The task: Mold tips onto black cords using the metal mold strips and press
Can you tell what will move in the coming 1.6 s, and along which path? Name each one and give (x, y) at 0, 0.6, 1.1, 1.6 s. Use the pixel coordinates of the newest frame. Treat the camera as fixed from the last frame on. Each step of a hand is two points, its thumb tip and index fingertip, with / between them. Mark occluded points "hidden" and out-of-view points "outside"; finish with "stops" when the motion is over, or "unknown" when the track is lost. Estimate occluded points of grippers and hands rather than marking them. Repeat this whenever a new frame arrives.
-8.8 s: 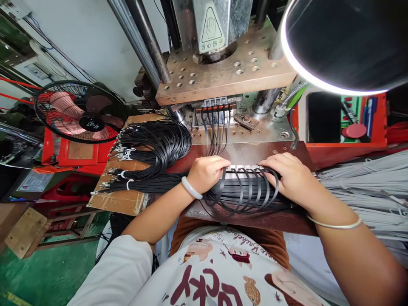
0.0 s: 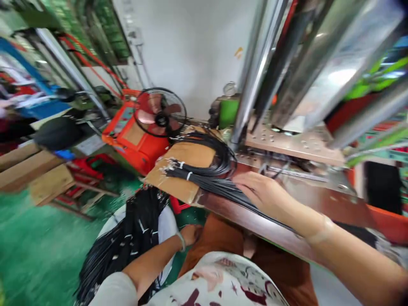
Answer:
tied bundle of tipped black cords: (209, 169) (193, 134) (183, 180) (171, 237)
left hand: (208, 234)/(209, 231) (200, 129)/(203, 128) unknown
right hand: (241, 188)/(233, 187) (206, 154)/(197, 143) unknown

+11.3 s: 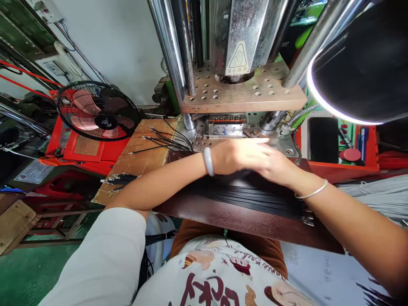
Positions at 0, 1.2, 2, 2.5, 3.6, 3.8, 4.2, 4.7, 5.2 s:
small bunch of black cords: hidden (242, 197) (238, 201) (240, 206) (237, 205) (230, 202) (235, 202) stops
left hand: (263, 167)/(272, 170) (229, 170)/(228, 170) (229, 176)/(234, 178) (233, 185)/(236, 185) (227, 179)/(226, 179) (220, 167)/(225, 166) (225, 173)/(227, 175) (224, 176)/(226, 179) (226, 182)/(224, 185)

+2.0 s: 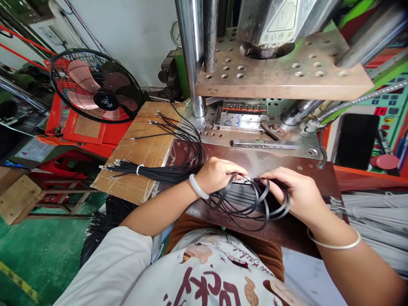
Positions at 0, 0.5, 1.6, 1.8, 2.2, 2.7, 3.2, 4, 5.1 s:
metal mold strip: (247, 178) (254, 181) (251, 180) (247, 179) (251, 180) (249, 179) (251, 180) (256, 179) (255, 180)
small bunch of black cords: (249, 202) (249, 207) (244, 206) (238, 202) (244, 203) (243, 204) (244, 206) (249, 206) (249, 204)
left hand: (241, 174)/(246, 176) (245, 185)/(246, 184) (237, 177)/(235, 176) (233, 163)/(238, 163) (237, 171)/(239, 173) (235, 174)/(237, 177) (236, 181)/(233, 182) (236, 180)/(234, 182) (231, 173)/(231, 169)
right hand: (265, 181)/(261, 181) (261, 183)/(253, 184) (274, 186)/(263, 185) (273, 190)/(260, 188) (277, 179)/(271, 180) (272, 184)/(263, 180) (274, 183)/(268, 181) (288, 183)/(282, 181) (280, 183)/(278, 179)

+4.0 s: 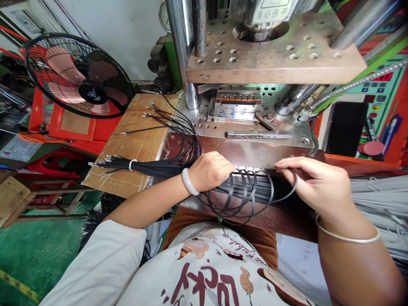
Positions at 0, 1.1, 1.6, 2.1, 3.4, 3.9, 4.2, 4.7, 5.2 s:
metal mold strip: (250, 169) (249, 170) (243, 97) (236, 108) (234, 100) hidden hidden hidden hidden
metal mold strip: (258, 135) (258, 135) (258, 135) (258, 135) (258, 135) (258, 135) (258, 135) (258, 135) (266, 153)
small bunch of black cords: (244, 196) (243, 195) (223, 134) (222, 137) (224, 133) stops
left hand: (230, 171)/(229, 174) (225, 164)/(225, 161) (217, 107)/(223, 103) (221, 110)/(232, 105) (174, 192)/(173, 188) (175, 191)/(176, 190) (175, 191)/(177, 189) (198, 220)/(210, 216) (233, 181)/(227, 172)
right hand: (280, 170)/(275, 169) (273, 171)/(271, 168) (267, 106)/(262, 105) (253, 107)/(243, 102) unknown

